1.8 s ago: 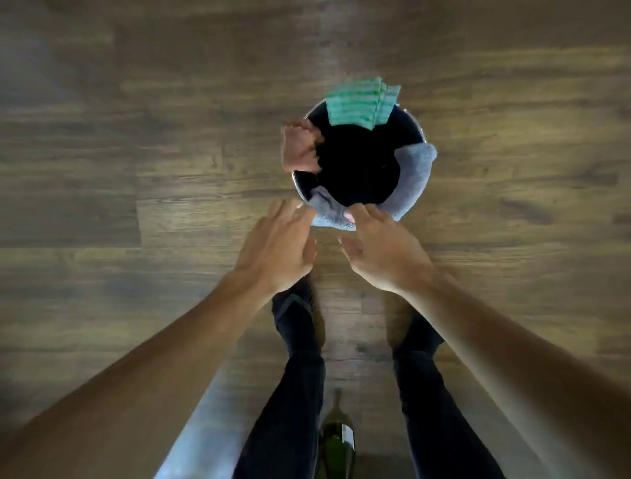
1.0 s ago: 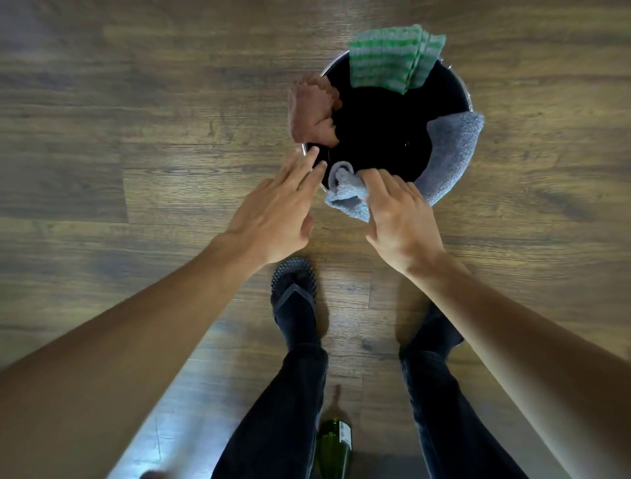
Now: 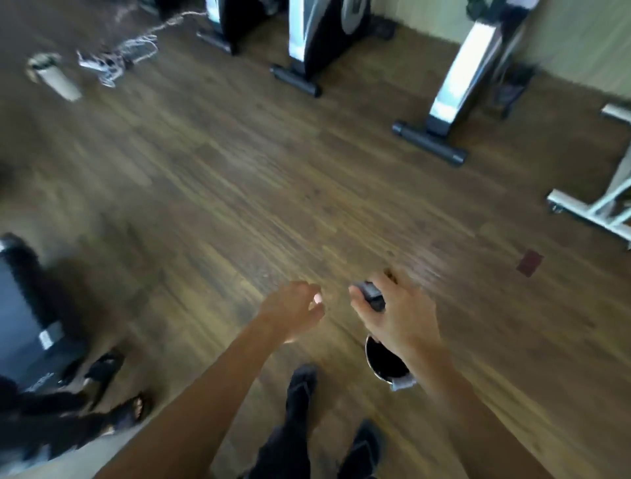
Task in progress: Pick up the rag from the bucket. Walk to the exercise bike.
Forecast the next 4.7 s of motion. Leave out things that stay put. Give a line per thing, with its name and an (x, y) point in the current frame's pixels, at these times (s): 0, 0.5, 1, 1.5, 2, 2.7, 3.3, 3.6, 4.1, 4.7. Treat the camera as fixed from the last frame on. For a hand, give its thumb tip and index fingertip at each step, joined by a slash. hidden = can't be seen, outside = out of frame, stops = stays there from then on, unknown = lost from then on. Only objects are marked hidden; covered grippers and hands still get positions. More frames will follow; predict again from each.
small grey rag: (371, 294) (200, 157) (147, 27) outside outside outside outside outside outside outside
left hand: (322, 301)/(321, 302) (163, 179)/(166, 187) (114, 45)/(120, 55) outside outside outside outside outside outside outside
right hand: (355, 287)/(370, 292) (177, 140)/(209, 157) (128, 15)/(152, 26) outside outside outside outside outside outside outside

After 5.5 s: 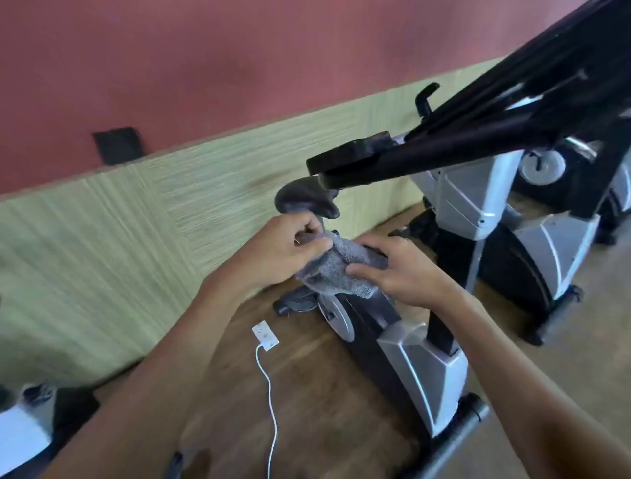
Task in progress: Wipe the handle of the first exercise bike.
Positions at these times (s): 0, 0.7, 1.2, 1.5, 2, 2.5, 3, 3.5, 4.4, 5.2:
small grey rag: (337, 267) (452, 323) (519, 339) (587, 299) outside outside outside outside hidden hidden
left hand: (330, 241)/(321, 245) (434, 309)/(414, 316) (515, 327)/(513, 314) (584, 293)/(593, 244) outside outside outside outside/(628, 55) (475, 99)/(466, 138) (489, 81)/(475, 129)
right hand: (344, 267)/(347, 260) (467, 310)/(476, 298) (589, 330)/(562, 320) (611, 303)/(588, 302) outside outside outside outside outside outside

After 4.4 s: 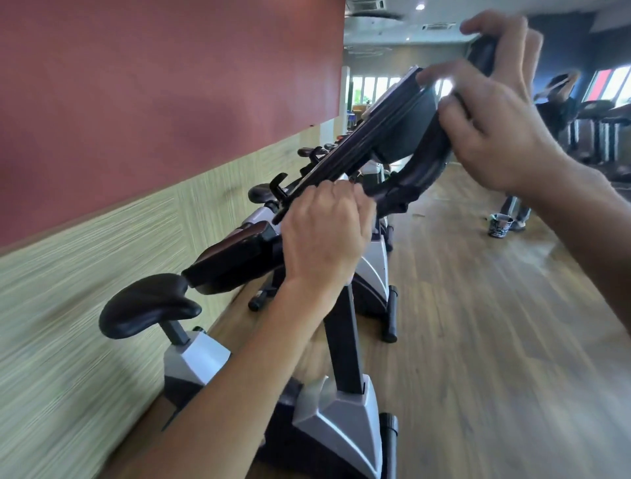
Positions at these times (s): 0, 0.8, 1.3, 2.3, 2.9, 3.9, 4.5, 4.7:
small grey rag: hidden hidden hidden hidden hidden (434, 157) (421, 152) (410, 144)
left hand: (344, 186)/(341, 214) (353, 173)/(348, 207) (435, 118)/(418, 160) (381, 162)/(374, 198) (446, 90)/(433, 135) (418, 109)/(416, 166) (434, 123)/(403, 156) (426, 118)/(383, 140)
right hand: (452, 94)/(429, 85) (472, 80)/(474, 26) (511, 36)/(484, 16) (514, 48)/(485, 30) (521, 38)/(483, 25) (499, 42)/(469, 48) (503, 39)/(468, 41) (508, 37)/(471, 31)

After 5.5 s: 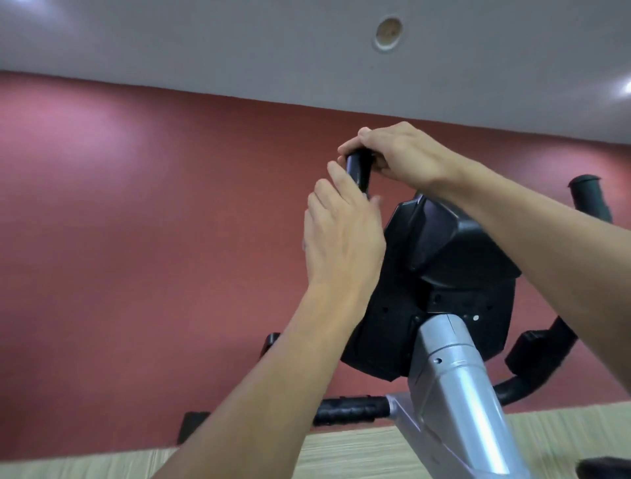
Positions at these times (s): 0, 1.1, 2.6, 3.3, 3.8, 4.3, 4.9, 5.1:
small grey rag: hidden hidden (306, 275) hidden hidden (281, 381) (283, 356) (274, 373)
left hand: (369, 200)/(323, 172) (365, 198)/(318, 166) (306, 272)/(276, 240) (310, 344)/(287, 318) (282, 388)/(259, 363) (255, 356)/(253, 336) (254, 332)/(266, 317) (243, 350)/(258, 336)
right hand: (361, 135)/(341, 161) (360, 142)/(336, 162) (358, 143)/(349, 165) (277, 284)/(315, 282) (280, 295)/(328, 305) (262, 332)/(305, 326) (274, 322)/(298, 327) (276, 322)/(300, 323)

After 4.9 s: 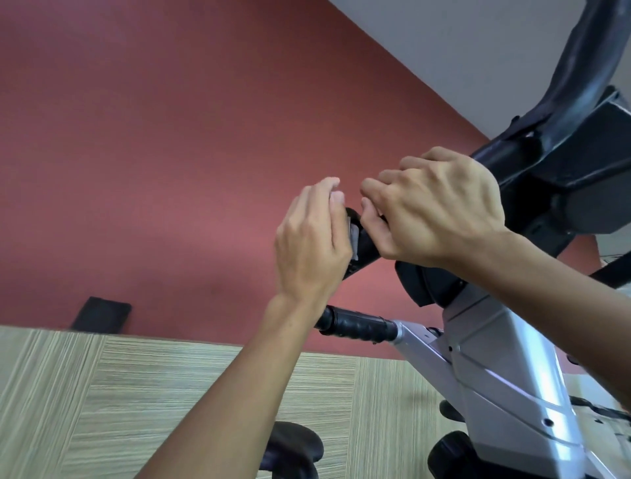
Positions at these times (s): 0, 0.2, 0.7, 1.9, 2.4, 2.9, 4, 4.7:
small grey rag: (353, 240) (325, 260) (351, 255) hidden hidden (320, 245) (345, 243) (355, 232)
left hand: (331, 195)/(334, 186) (297, 218)/(304, 210) (321, 208)/(329, 211) (568, 51)/(525, 107) (431, 184)/(408, 171) (392, 258)/(381, 209) (347, 258)/(351, 218) (352, 177)/(343, 210)
right hand: (371, 189)/(398, 207) (372, 190)/(396, 204) (509, 85)/(497, 103) (589, 45)/(534, 38) (484, 81)/(462, 103) (411, 161)/(454, 171) (422, 162)/(457, 182) (422, 163)/(449, 194)

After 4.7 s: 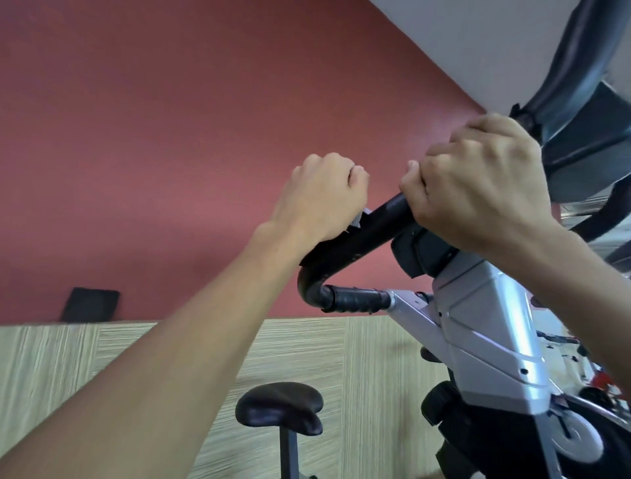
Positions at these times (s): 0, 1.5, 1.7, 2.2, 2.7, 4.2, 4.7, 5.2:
small grey rag: (356, 219) (385, 217) (388, 196) (319, 220) (338, 206) hidden hidden hidden
left hand: (351, 164)/(342, 197) (406, 187)/(399, 209) (376, 188)/(411, 189) (316, 214)/(353, 199) (327, 201)/(371, 180) (363, 270)/(368, 289) (365, 275)/(365, 294) (422, 277)/(427, 297)
right hand: (422, 152)/(447, 179) (397, 189)/(405, 214) (410, 183)/(427, 215) (419, 182)/(428, 213) (407, 189)/(418, 207) (333, 239)/(360, 206) (330, 251)/(348, 213) (345, 264)/(358, 266)

